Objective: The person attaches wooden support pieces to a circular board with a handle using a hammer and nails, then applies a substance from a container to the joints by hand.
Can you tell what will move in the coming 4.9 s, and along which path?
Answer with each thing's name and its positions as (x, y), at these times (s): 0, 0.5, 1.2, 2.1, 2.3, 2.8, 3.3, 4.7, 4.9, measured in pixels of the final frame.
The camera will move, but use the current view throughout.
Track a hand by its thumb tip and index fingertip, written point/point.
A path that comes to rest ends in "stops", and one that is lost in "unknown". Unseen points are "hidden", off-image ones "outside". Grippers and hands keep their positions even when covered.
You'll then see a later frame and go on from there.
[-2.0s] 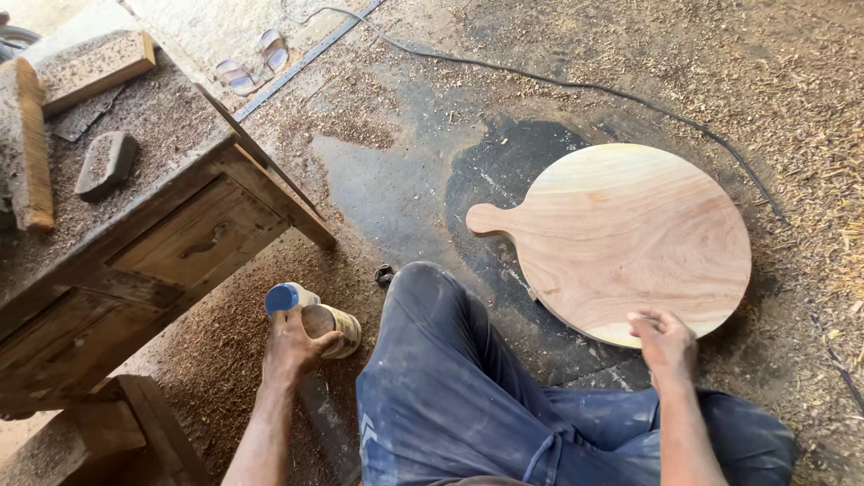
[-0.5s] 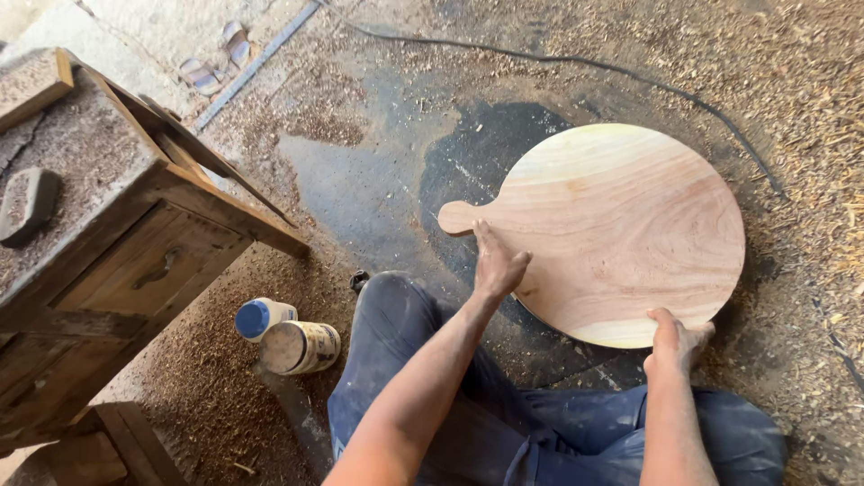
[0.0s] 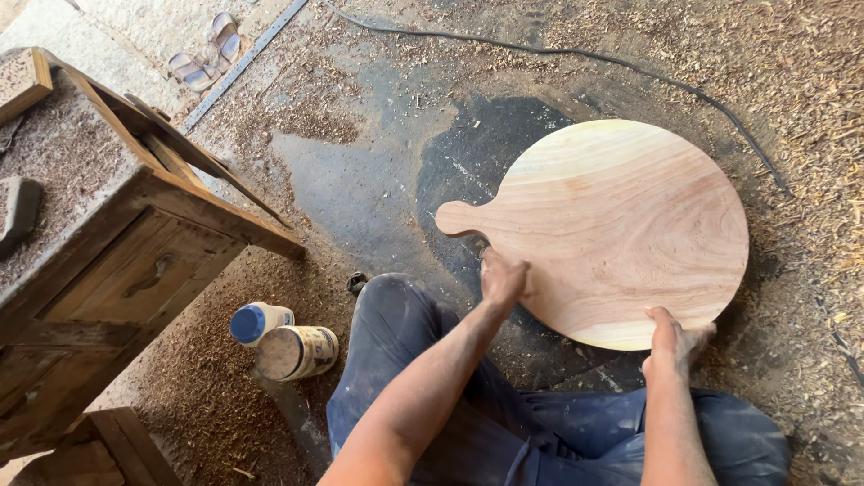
round wooden board with handle: (620, 234) (617, 235) (590, 238) (595, 238) (595, 238) (599, 234) (599, 234) (593, 238) (587, 235)
left hand: (526, 265)/(495, 256) (521, 263)/(493, 257) (511, 293)/(478, 291) (488, 248)/(489, 261) (464, 237)/(457, 241) (463, 234)/(435, 211) (471, 273)/(446, 235) (463, 274)/(442, 239) (460, 275)/(438, 242)
right hand: (650, 314)/(714, 329) (648, 308)/(711, 325) (646, 304)/(706, 301) (649, 307)/(705, 297) (650, 310)/(705, 297) (651, 309)/(709, 297) (649, 310)/(710, 299) (648, 313)/(697, 294) (669, 308)/(693, 287)

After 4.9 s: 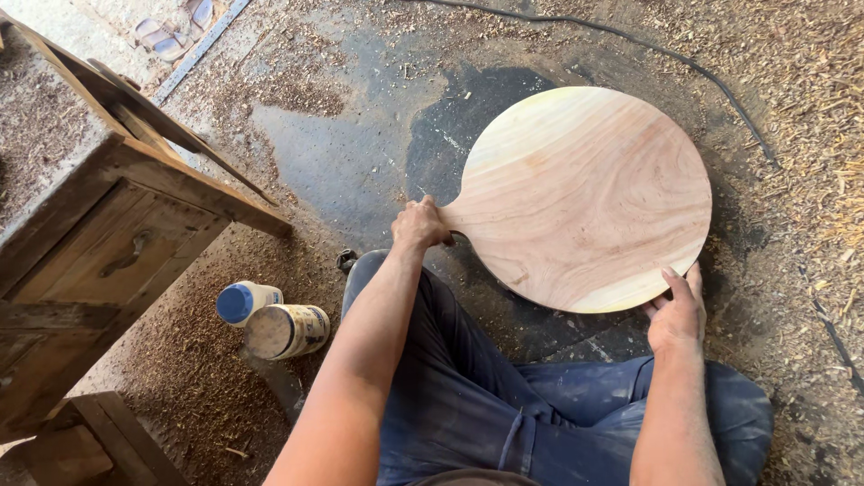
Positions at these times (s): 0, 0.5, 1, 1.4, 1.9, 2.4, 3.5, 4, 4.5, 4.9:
round wooden board with handle: (585, 200) (583, 185) (581, 182) (575, 195) (576, 197) (573, 187) (567, 166) stops
left hand: (453, 242)/(431, 208) (439, 221)/(430, 192) (444, 224)/(428, 185) (451, 270)/(425, 226) (457, 267)/(439, 227) (439, 233)/(439, 204) (475, 183)/(455, 144) (512, 211)/(487, 155) (510, 206)/(489, 154) (504, 199)/(491, 152)
right hand: (665, 273)/(690, 251) (624, 274)/(662, 261) (623, 271)/(635, 267) (621, 275)/(663, 248) (618, 273)/(662, 253) (612, 266)/(623, 267) (598, 270)/(611, 272) (588, 263)/(635, 231) (581, 263)/(629, 230) (579, 239)/(639, 195)

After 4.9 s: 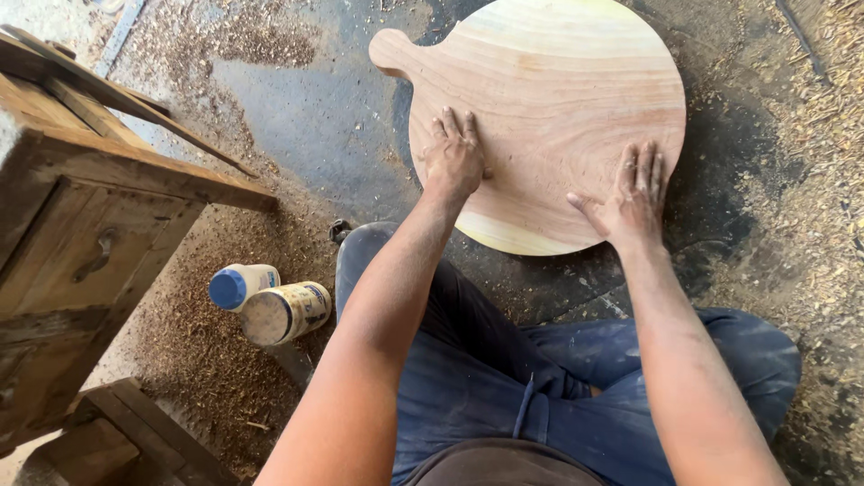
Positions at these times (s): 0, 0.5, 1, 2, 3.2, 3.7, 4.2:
left hand: (484, 163)/(465, 109) (487, 174)/(464, 114) (483, 164)/(467, 105) (491, 169)/(470, 103) (479, 158)/(471, 100) (464, 149)/(471, 100) (476, 205)/(495, 158)
right hand: (570, 202)/(638, 145) (565, 204)/(638, 146) (563, 192)/(635, 132) (567, 155)/(619, 107) (524, 168)/(574, 112) (537, 204)/(573, 151) (580, 319)/(600, 276)

